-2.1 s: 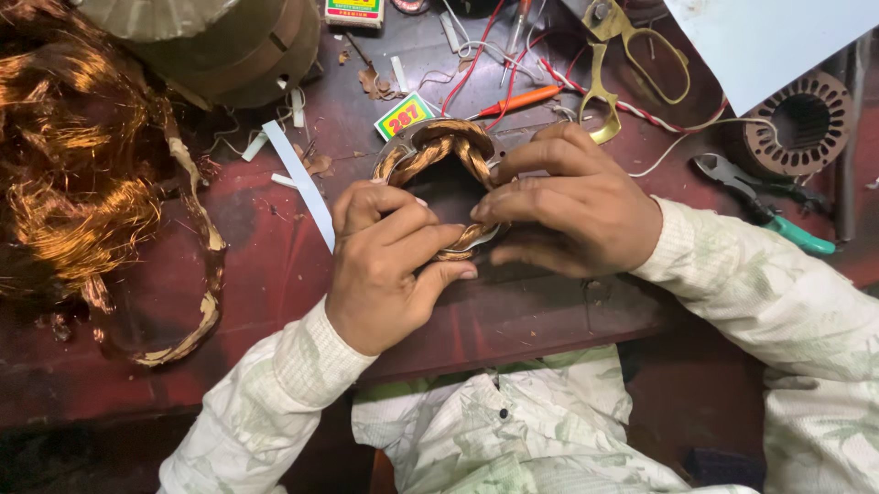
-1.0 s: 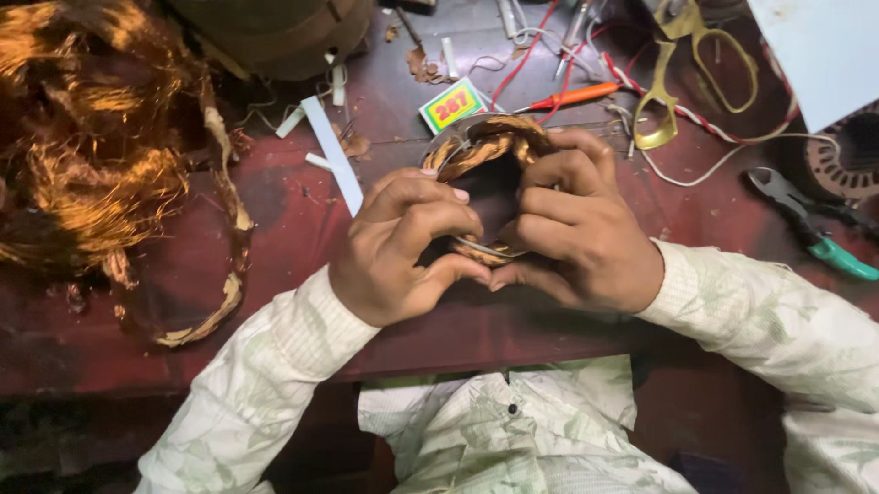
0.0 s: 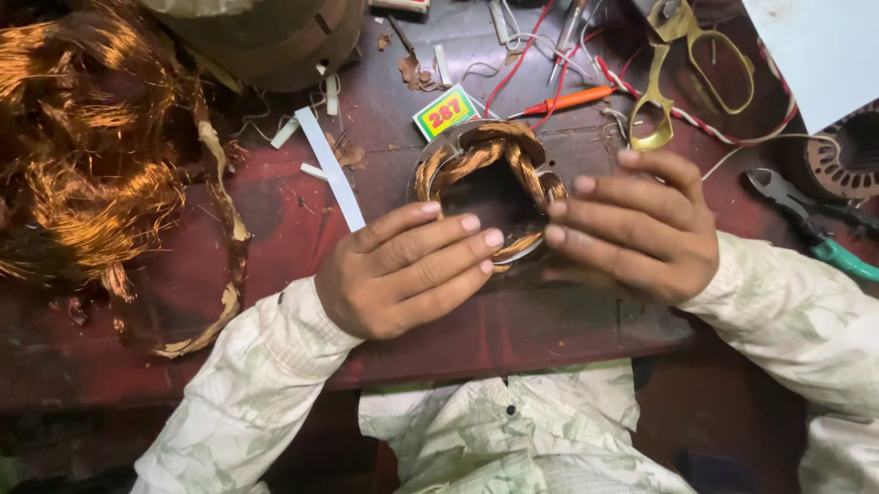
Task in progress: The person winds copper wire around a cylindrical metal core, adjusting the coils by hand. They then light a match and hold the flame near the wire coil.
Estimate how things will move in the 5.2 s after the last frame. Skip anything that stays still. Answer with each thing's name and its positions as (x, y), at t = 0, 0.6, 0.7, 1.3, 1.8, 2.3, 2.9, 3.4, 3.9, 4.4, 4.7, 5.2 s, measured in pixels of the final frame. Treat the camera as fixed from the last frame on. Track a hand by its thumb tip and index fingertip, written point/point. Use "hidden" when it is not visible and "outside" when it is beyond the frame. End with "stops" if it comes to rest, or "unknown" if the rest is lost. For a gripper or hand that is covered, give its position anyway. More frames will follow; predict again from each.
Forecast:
round metal stator with copper coils: (486, 195) (489, 202) (486, 213) (486, 213) (486, 213) (486, 213) (486, 213) (503, 225) (495, 221) stops
long white insulation paper strip: (339, 185) (339, 185) (339, 185) (339, 185) (334, 243) (528, 182) (546, 128) (542, 112) (510, 168) (506, 170) (505, 164) (577, 266)
left hand: (466, 271)/(483, 262) (474, 293)/(483, 267) (464, 292)/(467, 260) (324, 155)/(297, 175) (337, 158)/(304, 163) (426, 112)/(373, 101) (449, 175)/(442, 120) (457, 280)/(460, 262) (443, 180)/(442, 155) (450, 183)/(449, 163) (456, 180)/(452, 156) (461, 178)/(460, 158)
right hand: (546, 257)/(544, 222) (557, 253)/(552, 234) (561, 247)/(576, 202) (589, 156)/(587, 135) (592, 158)/(586, 137) (543, 160)/(536, 95) (558, 111)/(565, 94) (562, 110)/(554, 81) (537, 154)/(520, 131) (534, 153)/(511, 131) (532, 151)/(508, 129) (517, 160)/(495, 142)

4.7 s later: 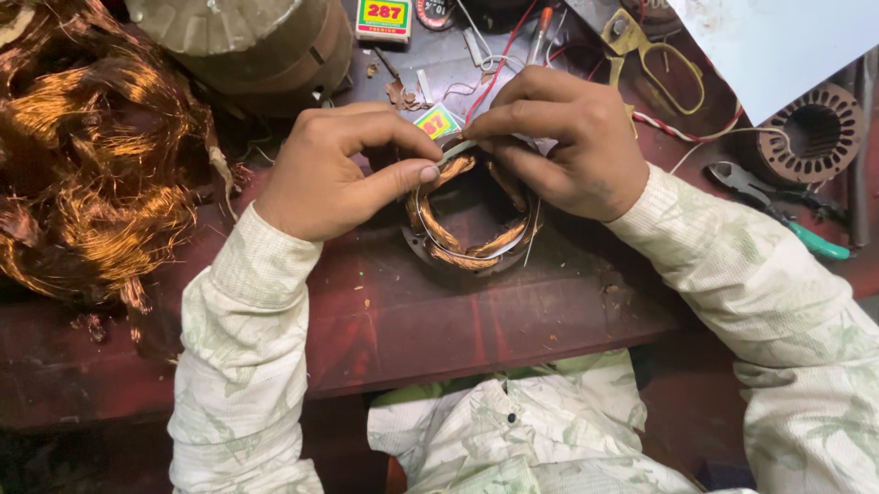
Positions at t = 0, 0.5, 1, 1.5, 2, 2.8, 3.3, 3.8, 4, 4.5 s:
long white insulation paper strip: (464, 145) (536, 228) (497, 151) (551, 233) (547, 237) (474, 147) (473, 143) (541, 163) (544, 174) (539, 177)
left hand: (432, 170)/(428, 151) (437, 170)/(435, 153) (435, 169)/(445, 152) (435, 168)/(442, 147) (437, 154)/(443, 132) (438, 168)/(434, 154) (438, 168)/(447, 149) (441, 171)/(451, 153) stops
right hand: (497, 146)/(473, 126) (485, 154)/(463, 138) (512, 159)/(509, 132) (483, 151)/(491, 138) (474, 142)/(484, 132) (495, 154)/(498, 143) (489, 164)/(477, 135) (571, 173)/(553, 160) (577, 202)/(562, 187) (572, 202)/(548, 197)

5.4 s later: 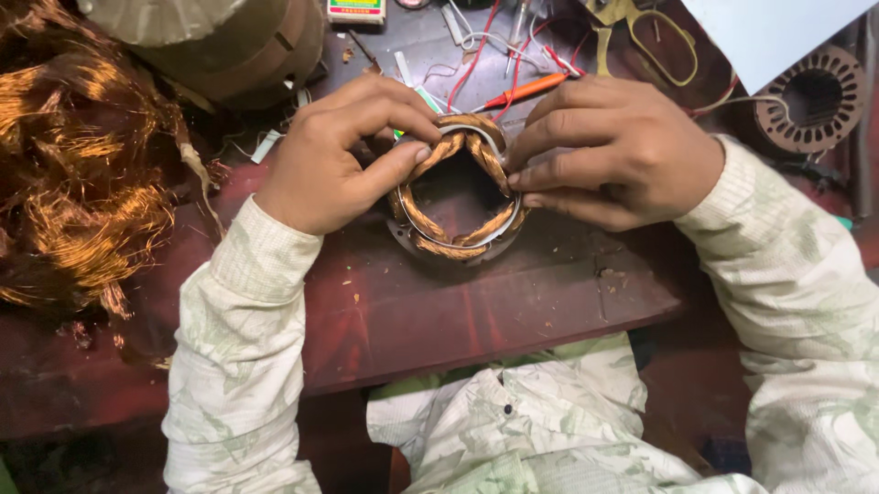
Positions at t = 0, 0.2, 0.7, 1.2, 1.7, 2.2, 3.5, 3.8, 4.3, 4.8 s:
long white insulation paper strip: (492, 141) (500, 158) (473, 140) (445, 122) (426, 137) (427, 131) (454, 127) (454, 128) hidden hidden
left hand: (420, 153)/(429, 136) (416, 157)/(425, 140) (409, 156)/(423, 135) (410, 157)/(426, 137) (440, 167)/(422, 119) (430, 143)/(422, 124) (429, 145)/(446, 104) (433, 153)/(440, 99) (436, 153)/(448, 119) (441, 152)/(448, 121)
right hand: (530, 201)/(520, 184) (535, 162)/(520, 139) (451, 108)/(439, 20) (461, 123)/(425, 72) (453, 126)/(422, 100) (462, 126)/(436, 109) (477, 150)/(475, 116) (476, 161)/(472, 115) (472, 158)/(472, 126) (458, 158)/(451, 121)

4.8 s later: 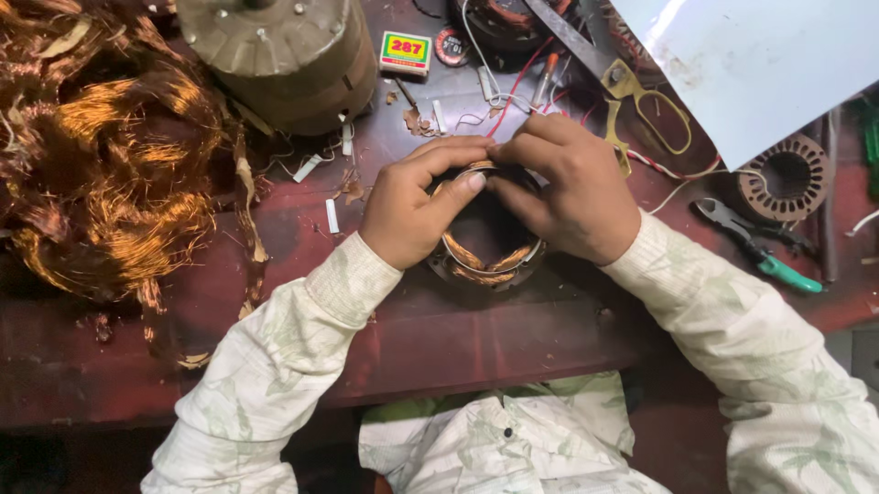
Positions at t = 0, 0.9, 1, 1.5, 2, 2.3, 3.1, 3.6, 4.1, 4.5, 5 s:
round metal stator with copper coils: (486, 224) (479, 213) (478, 212) (483, 216) (489, 219) (494, 220) (491, 207) (485, 169) (482, 169) (479, 173) (499, 196)
long white insulation paper strip: hidden (461, 168) (462, 167) (466, 166) (491, 163) (496, 167) (501, 154) (495, 139) (490, 124) (485, 111) (537, 166)
left hand: (478, 179)/(485, 152) (454, 266)/(467, 142) (450, 265)/(468, 145) (450, 254)/(472, 145) (484, 307)/(480, 256) (487, 296)/(474, 262) (490, 274)/(477, 245) (471, 179)/(457, 166) (468, 190)/(453, 174) (475, 205)/(460, 186) (515, 269)/(499, 237)
right hand: (493, 185)/(492, 152) (507, 262)/(481, 148) (518, 261)/(484, 150) (522, 233)/(486, 146) (524, 317)/(519, 241) (501, 304)/(508, 256) (494, 281)/(505, 239) (530, 233)/(542, 125) (509, 225)/(510, 158) (511, 231)/(506, 163) (551, 160)/(544, 130)

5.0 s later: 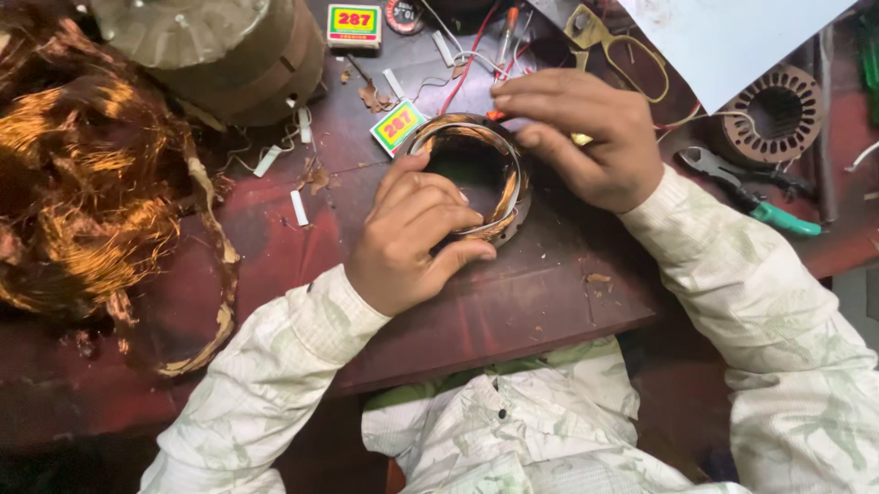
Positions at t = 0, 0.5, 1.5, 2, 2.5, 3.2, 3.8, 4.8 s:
long white insulation paper strip: (503, 143) (485, 136) (515, 187) (517, 166) (514, 157) (507, 150) (504, 140) (500, 140)
left hand: (489, 256)/(468, 223) (494, 266)/(477, 214) (479, 235)/(447, 118) (486, 246)/(450, 122) (462, 256)/(464, 192) (462, 248)/(444, 222) stops
right hand: (517, 134)/(505, 102) (511, 152)/(495, 125) (513, 161)/(487, 126) (522, 217)/(493, 129) (524, 208)/(506, 148) (512, 238)/(520, 212) (542, 243)/(510, 228) (508, 249)/(515, 229)

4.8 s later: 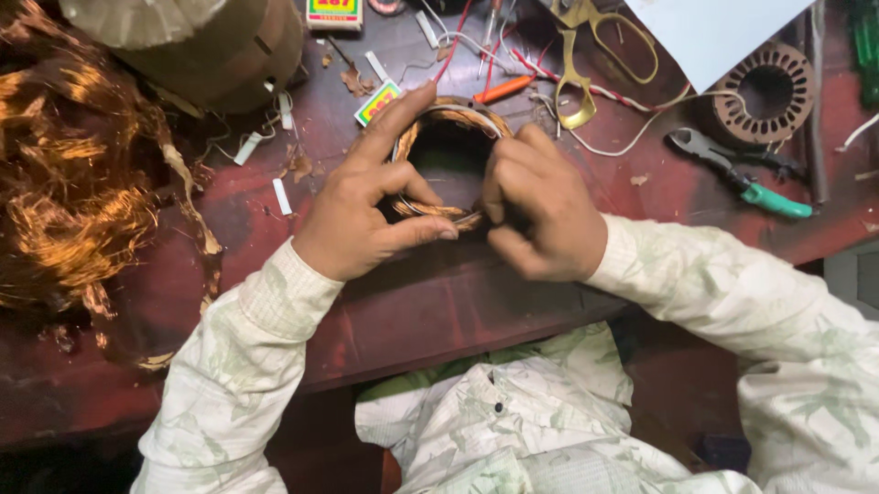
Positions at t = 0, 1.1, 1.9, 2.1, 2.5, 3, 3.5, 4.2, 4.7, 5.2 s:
long white insulation paper strip: (486, 121) (486, 123) (485, 122) (484, 122) (485, 120) (489, 123) (481, 123) (495, 132) stops
left hand: (448, 235)/(427, 208) (451, 234)/(430, 208) (451, 233)/(429, 207) (450, 234)/(428, 207) (450, 239)/(431, 206) (370, 176)/(361, 146) (364, 143)/(354, 114) (395, 187)/(392, 132) (384, 193)/(391, 153) (430, 230)/(435, 207)
right hand: (497, 232)/(503, 212) (494, 233)/(500, 213) (499, 230)/(502, 207) (500, 230)/(501, 210) (520, 218)/(509, 202) (498, 207)/(502, 189) (488, 204)/(495, 191) (543, 197)/(551, 168) (570, 176)/(582, 161) (680, 75)/(662, 86)

